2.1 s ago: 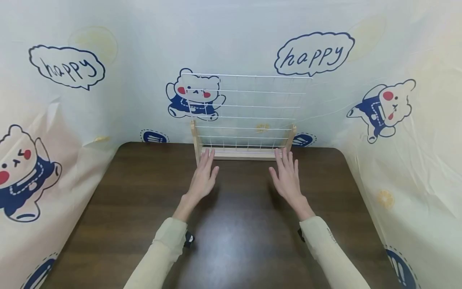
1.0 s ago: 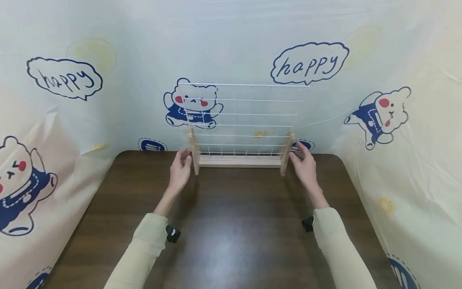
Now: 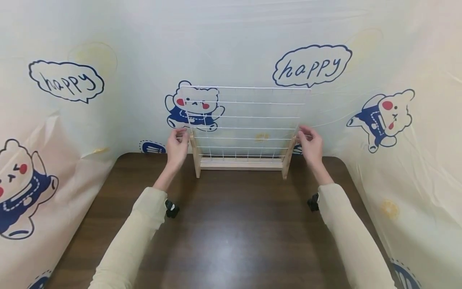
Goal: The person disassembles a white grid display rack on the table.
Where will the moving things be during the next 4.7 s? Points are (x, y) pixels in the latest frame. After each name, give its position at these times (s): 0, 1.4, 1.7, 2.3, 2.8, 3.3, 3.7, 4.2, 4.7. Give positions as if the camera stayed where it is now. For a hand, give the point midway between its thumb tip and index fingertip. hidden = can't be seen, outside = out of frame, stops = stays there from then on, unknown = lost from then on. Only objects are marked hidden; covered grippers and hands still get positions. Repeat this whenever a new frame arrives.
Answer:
white wire grid panel: (244, 133) (243, 134) (244, 130) (244, 129) (244, 129) (244, 128) (244, 126) (244, 124) (244, 121)
left hand: (180, 130) (185, 124) (184, 121) (185, 115) (184, 114) (184, 113) (184, 111) (183, 108) (182, 105)
right hand: (294, 129) (288, 127) (288, 124) (289, 118) (289, 117) (290, 116) (291, 116) (291, 113) (293, 109)

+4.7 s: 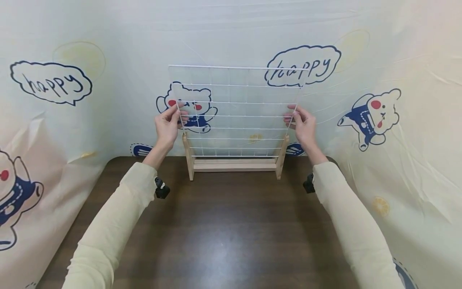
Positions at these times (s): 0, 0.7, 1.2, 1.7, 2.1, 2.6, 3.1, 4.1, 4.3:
white wire grid panel: (237, 122) (236, 120) (236, 116) (236, 113) (236, 113) (236, 111) (235, 107) (234, 101) (235, 100)
left hand: (174, 107) (172, 104) (170, 101) (169, 97) (168, 95) (168, 95) (165, 92) (162, 85) (162, 83)
right hand: (285, 109) (285, 106) (287, 101) (288, 97) (288, 97) (289, 95) (289, 89) (293, 82) (295, 82)

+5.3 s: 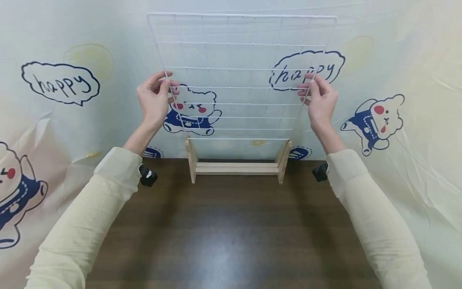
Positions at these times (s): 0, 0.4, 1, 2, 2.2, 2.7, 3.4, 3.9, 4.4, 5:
white wire grid panel: (240, 96) (242, 99) (244, 107) (243, 128) (242, 134) (243, 142) (243, 149) (243, 154) (242, 159) (241, 163)
left hand: (164, 75) (165, 77) (170, 85) (173, 111) (174, 116) (177, 126) (179, 133) (181, 136) (179, 140) (177, 144)
right hand: (303, 76) (304, 79) (305, 88) (298, 110) (296, 115) (295, 124) (294, 133) (293, 138) (290, 144) (289, 148)

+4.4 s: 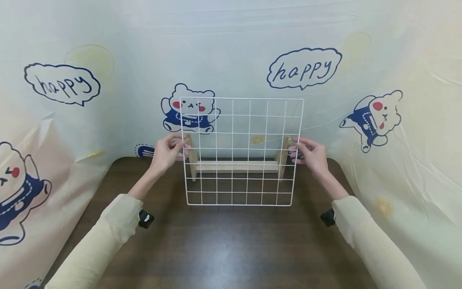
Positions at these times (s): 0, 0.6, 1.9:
white wire grid panel: (241, 157) (240, 161) (237, 173)
left hand: (178, 139) (177, 143) (178, 155)
right hand: (289, 141) (288, 146) (283, 158)

